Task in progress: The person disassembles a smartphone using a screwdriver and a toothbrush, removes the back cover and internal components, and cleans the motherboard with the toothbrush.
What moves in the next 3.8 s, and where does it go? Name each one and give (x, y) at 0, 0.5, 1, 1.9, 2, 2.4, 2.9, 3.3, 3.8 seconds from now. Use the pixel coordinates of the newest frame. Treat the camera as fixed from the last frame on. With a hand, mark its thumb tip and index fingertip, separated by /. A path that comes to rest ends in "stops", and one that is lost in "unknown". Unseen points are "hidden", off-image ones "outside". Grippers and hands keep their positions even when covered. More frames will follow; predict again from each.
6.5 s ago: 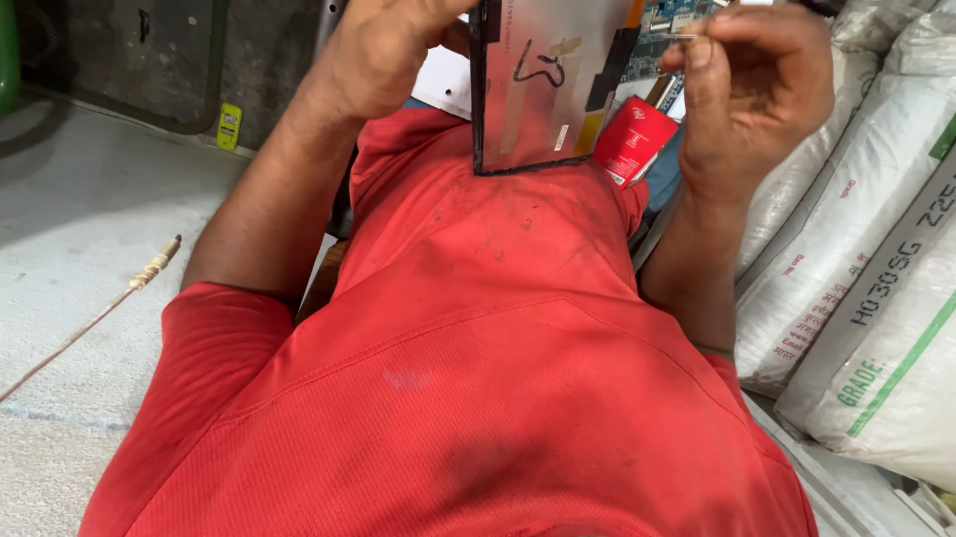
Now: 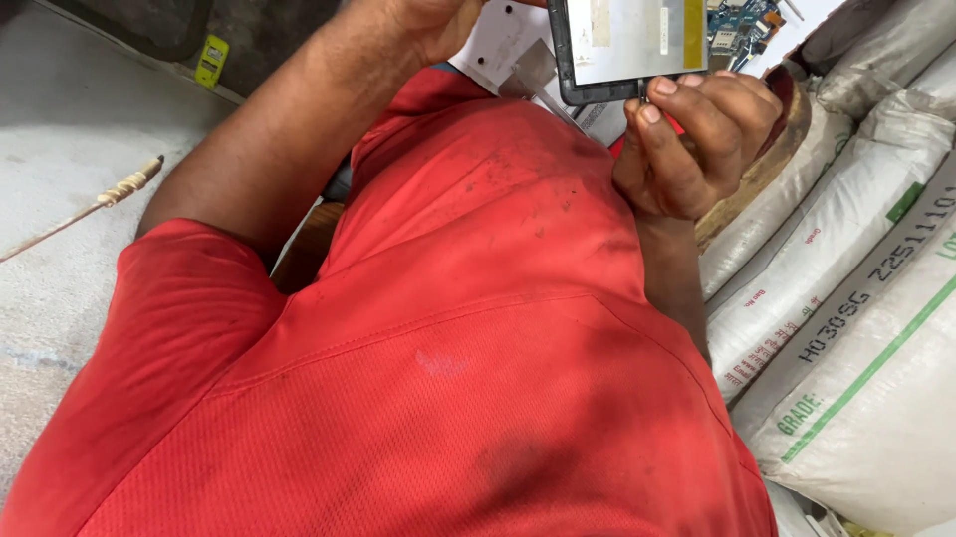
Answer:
phone display assembly with black frame: hidden hidden (624, 5) outside outside outside outside (730, 3) (706, 4)
thin metal pry blade: (642, 92) (649, 42) (637, 32) hidden hidden hidden hidden hidden hidden
right hand: (624, 101)/(635, 107) (641, 52)/(655, 64) (644, 48)/(661, 40) (616, 38)/outside (668, 20)/outside (805, 12)/(804, 1) (824, 11)/(813, 12) (843, 13)/(824, 28) (795, 13)/outside

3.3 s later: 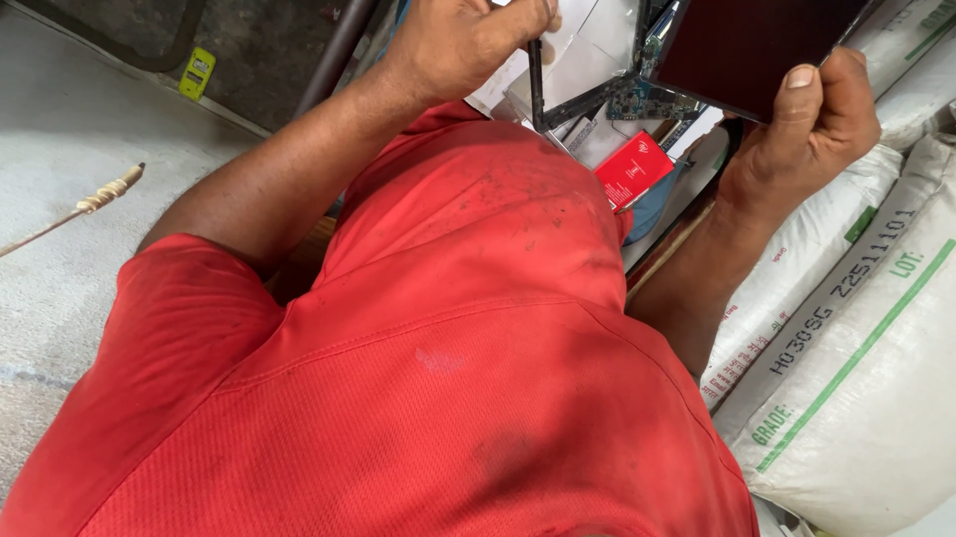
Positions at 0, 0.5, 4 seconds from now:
phone display assembly with black frame: (702, 52) (682, 52) (649, 71)
left hand: (546, 6)/(553, 21) (565, 18)/(571, 17) outside
right hand: (797, 66)/(782, 78) (757, 64)/(760, 49) (714, 68)/(707, 54)

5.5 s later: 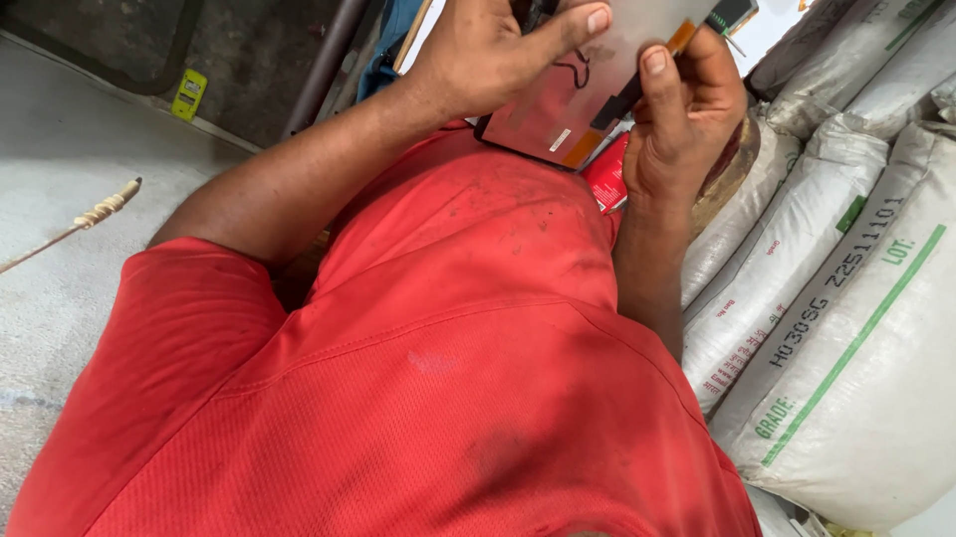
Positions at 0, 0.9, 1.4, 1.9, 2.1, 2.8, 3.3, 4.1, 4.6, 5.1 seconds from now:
phone display assembly with black frame: (590, 78) (606, 76) (574, 48) (599, 44) (616, 39) (625, 52) (633, 96) (605, 99) (614, 103) (611, 92)
left hand: (603, 15)/(589, 16) (576, 14)/(595, 34) unknown
right hand: (659, 52)/(667, 24) (684, 54)/(684, 30) (627, 70)/(619, 51) (649, 68)/(633, 43) (662, 64)/(654, 47) (696, 74)/(672, 49) (673, 86)/(693, 74) (651, 102)/(676, 77) (653, 112)/(676, 94) (658, 123)/(668, 85)

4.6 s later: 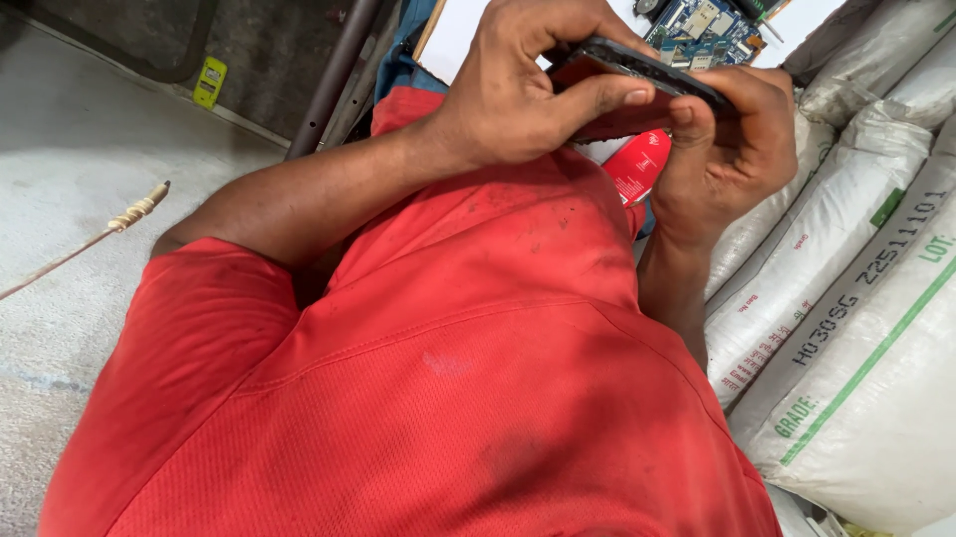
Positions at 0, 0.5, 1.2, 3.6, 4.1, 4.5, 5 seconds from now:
phone display assembly with black frame: (635, 90) (632, 79) (625, 79) (629, 35) (593, 38) (604, 7) (596, 48)
left hand: (641, 87)/(646, 63) (654, 91)/(656, 51) (639, 83)/(650, 45) (575, 77)/outside (520, 98)/outside (590, 47)/outside (636, 37)/outside
right hand: (678, 98)/(704, 76) (683, 110)/(695, 67) (688, 99)/(697, 65) (614, 92)/(656, 74) (522, 146)/(552, 129) (615, 79)/(649, 45) (658, 58)/(682, 36)

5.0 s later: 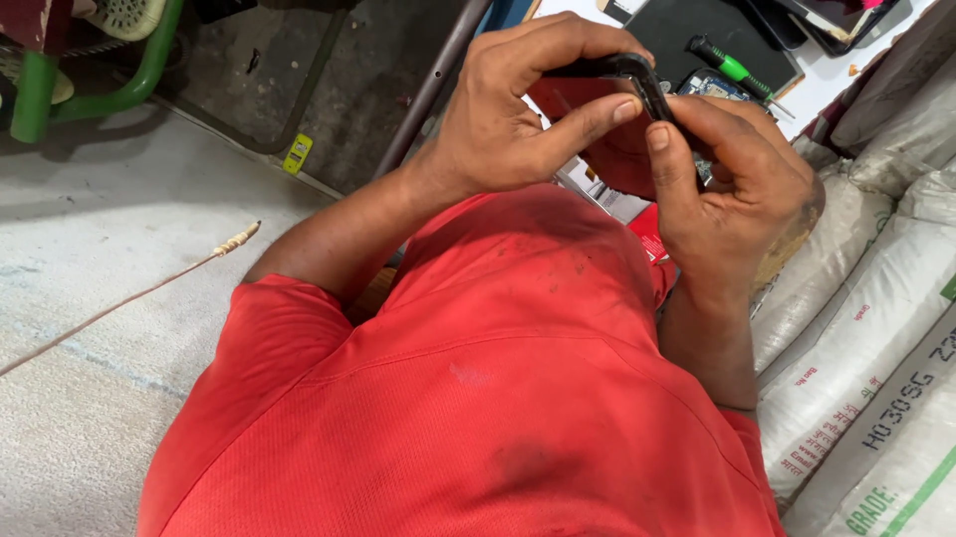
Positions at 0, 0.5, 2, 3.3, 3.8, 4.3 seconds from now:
phone display assembly with black frame: (605, 116) (608, 98) (555, 60) (591, 51) hidden hidden
loose blue-green circuit board: hidden hidden (707, 139) (770, 151) (712, 160) (700, 132)
left hand: (634, 108)/(640, 53) (634, 120)/(644, 90) (513, 47)/outside outside unknown
right hand: (657, 123)/(676, 107) (650, 122)/(675, 110) (716, 174)/(724, 162) (705, 182)/(850, 162) (737, 195)/(848, 163) (779, 173)/(799, 153)

